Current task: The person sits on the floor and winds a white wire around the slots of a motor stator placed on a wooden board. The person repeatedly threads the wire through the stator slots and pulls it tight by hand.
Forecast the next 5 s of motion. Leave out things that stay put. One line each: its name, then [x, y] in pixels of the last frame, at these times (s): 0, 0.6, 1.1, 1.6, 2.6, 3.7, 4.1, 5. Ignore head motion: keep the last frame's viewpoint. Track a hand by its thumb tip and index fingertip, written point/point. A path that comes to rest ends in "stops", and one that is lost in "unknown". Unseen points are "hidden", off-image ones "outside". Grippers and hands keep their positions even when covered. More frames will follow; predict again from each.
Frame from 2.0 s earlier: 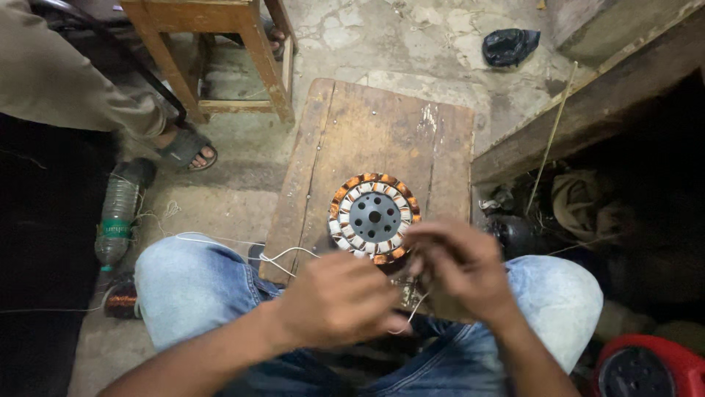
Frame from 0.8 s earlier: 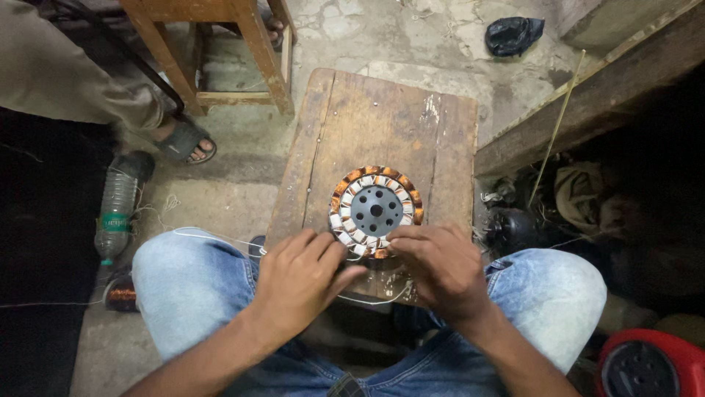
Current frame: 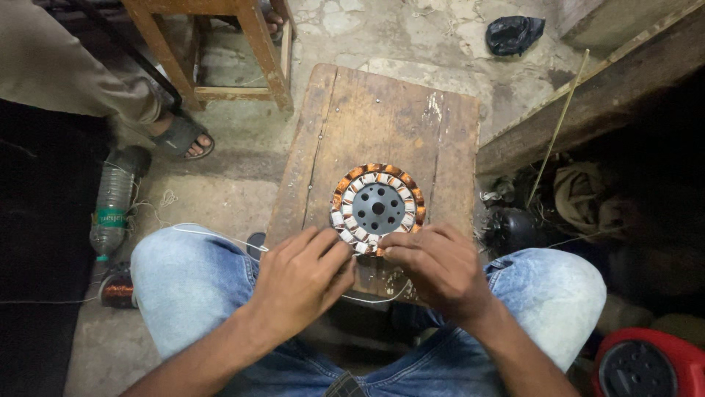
left hand: [352, 266]/[340, 257] [351, 270]/[338, 259] [347, 267]/[338, 255] [369, 292]/[370, 284] [352, 262]/[340, 250] [345, 266]/[333, 264] [342, 264]/[334, 258] [352, 285]/[367, 263]
right hand: [395, 258]/[392, 252] [388, 271]/[390, 261] [395, 251]/[396, 243] [395, 289]/[403, 276] [410, 256]/[421, 250] [391, 255]/[406, 250] [390, 251]/[400, 247] [384, 258]/[380, 242]

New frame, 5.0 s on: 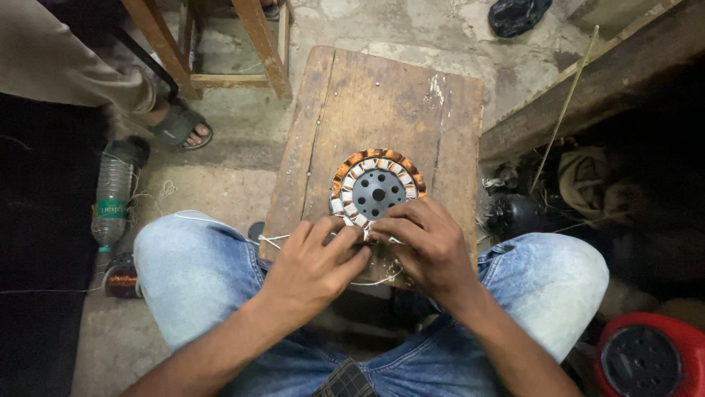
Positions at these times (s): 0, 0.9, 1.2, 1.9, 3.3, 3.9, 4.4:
white wire: [358, 282] [351, 290] [357, 310] [361, 305] [340, 297] [344, 312] [410, 234]
left hand: [352, 268]/[366, 247] [351, 288]/[355, 273] [363, 376]/[372, 362] [352, 344]/[363, 332] [296, 393]/[301, 395] outside [369, 144]/[396, 128]
right hand: [383, 241]/[379, 225] [339, 356]/[333, 347] [357, 362]/[361, 311] [370, 349]/[378, 325] [388, 380]/[384, 370] [361, 278]/[362, 260] [376, 264]/[377, 254]

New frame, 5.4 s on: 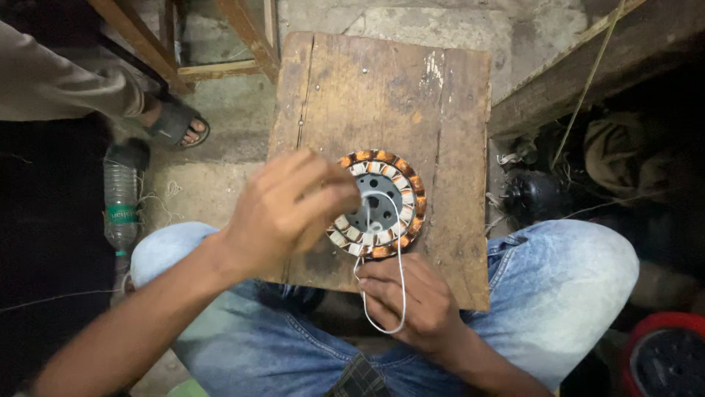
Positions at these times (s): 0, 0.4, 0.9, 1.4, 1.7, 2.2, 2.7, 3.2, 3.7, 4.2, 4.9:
white wire: [399, 256] [403, 244] [397, 247] [384, 234] [400, 231] [378, 229] [375, 233] [376, 236] [378, 233] [398, 203] [365, 303]
left hand: [345, 208]/[355, 195] [345, 270]/[371, 246] [336, 256]/[368, 241] [334, 255]/[365, 240] [331, 255]/[364, 240] [326, 258]/[356, 242] [323, 268]/[362, 249] [331, 276]/[361, 256] [326, 266]/[364, 246] [329, 265]/[365, 238] [343, 260]/[361, 239]
right hand: [364, 296]/[369, 284] [369, 291]/[370, 279] [364, 292]/[363, 281] [377, 249]/[383, 241] [377, 285]/[378, 273] [376, 247]/[381, 240] [376, 240]/[379, 235] [375, 241]/[381, 236] [380, 238]/[382, 231] [419, 201]/[435, 191] [390, 342]/[399, 320]

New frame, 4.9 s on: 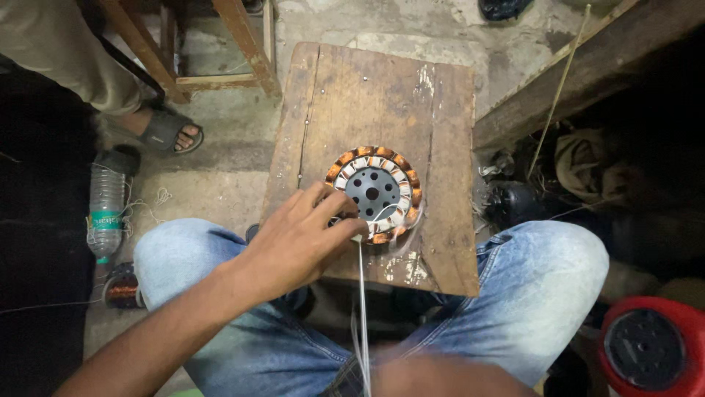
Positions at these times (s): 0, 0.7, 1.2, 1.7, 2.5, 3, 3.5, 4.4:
white wire: [362, 287] [368, 304] [367, 252] [364, 269] [356, 285] [344, 295] [341, 346] [307, 331]
left hand: [342, 248]/[359, 226] [347, 251]/[364, 228] [352, 252]/[364, 223] [353, 251]/[363, 226] [350, 253]/[361, 226] [346, 362]/[368, 341] [307, 364]/[296, 354] [280, 352]/[302, 346]
right hand: [387, 324]/[394, 303] [382, 322]/[393, 293] [362, 268]/[376, 258] [406, 314]/[392, 324] [373, 382]/[368, 380] outside [457, 343]/[455, 332] [422, 336]/[422, 321]

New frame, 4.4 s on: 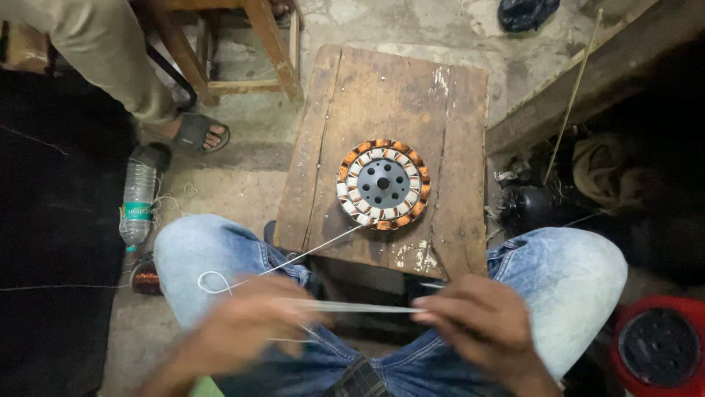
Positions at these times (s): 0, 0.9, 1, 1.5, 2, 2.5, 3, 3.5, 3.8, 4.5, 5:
white wire: [314, 305] [270, 263] [278, 262] [289, 248] [269, 253] [269, 255] [246, 257] [239, 256] stops
left hand: [287, 323]/[308, 318] [362, 327]/[349, 318] [381, 357]/[379, 344] [395, 311]/[396, 293] [377, 269]/[377, 251] [390, 294]/[393, 279] [376, 262]/[365, 250] [357, 244]/[352, 236] [351, 231]/[342, 222] [342, 242]/[353, 215] [341, 248]/[352, 233]
right hand: [426, 319]/[426, 303] [456, 220]/[456, 202] [459, 205]/[457, 186] [422, 241]/[410, 234] [402, 269]/[393, 249] [416, 226]/[420, 219] [401, 219]/[408, 219] [394, 217]/[402, 220] [394, 215]/[407, 217] [376, 210]/[383, 200] [375, 244]/[383, 235]

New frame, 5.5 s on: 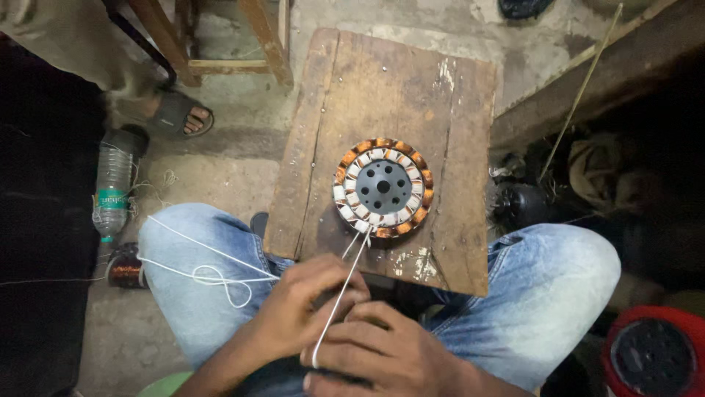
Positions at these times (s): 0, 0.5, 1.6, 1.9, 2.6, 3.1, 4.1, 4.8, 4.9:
white wire: [270, 279] [316, 274] [318, 337] [325, 315] [365, 299] [378, 257] [384, 215] [391, 201] [395, 190]
left hand: [356, 304]/[358, 289] [325, 291]/[338, 305] outside/[290, 388] outside [357, 304]/[367, 282] [371, 278]/[381, 264] [365, 235]/[361, 208] [352, 243]/[375, 215] [351, 244]/[374, 214]
right hand: [337, 387]/[316, 380] [376, 355]/[368, 341] [385, 277]/[400, 261] [364, 362]/[364, 350] [385, 349]/[367, 328] [377, 269]/[373, 253] [388, 220]/[387, 212] [391, 218]/[394, 204] [396, 217]/[409, 213]

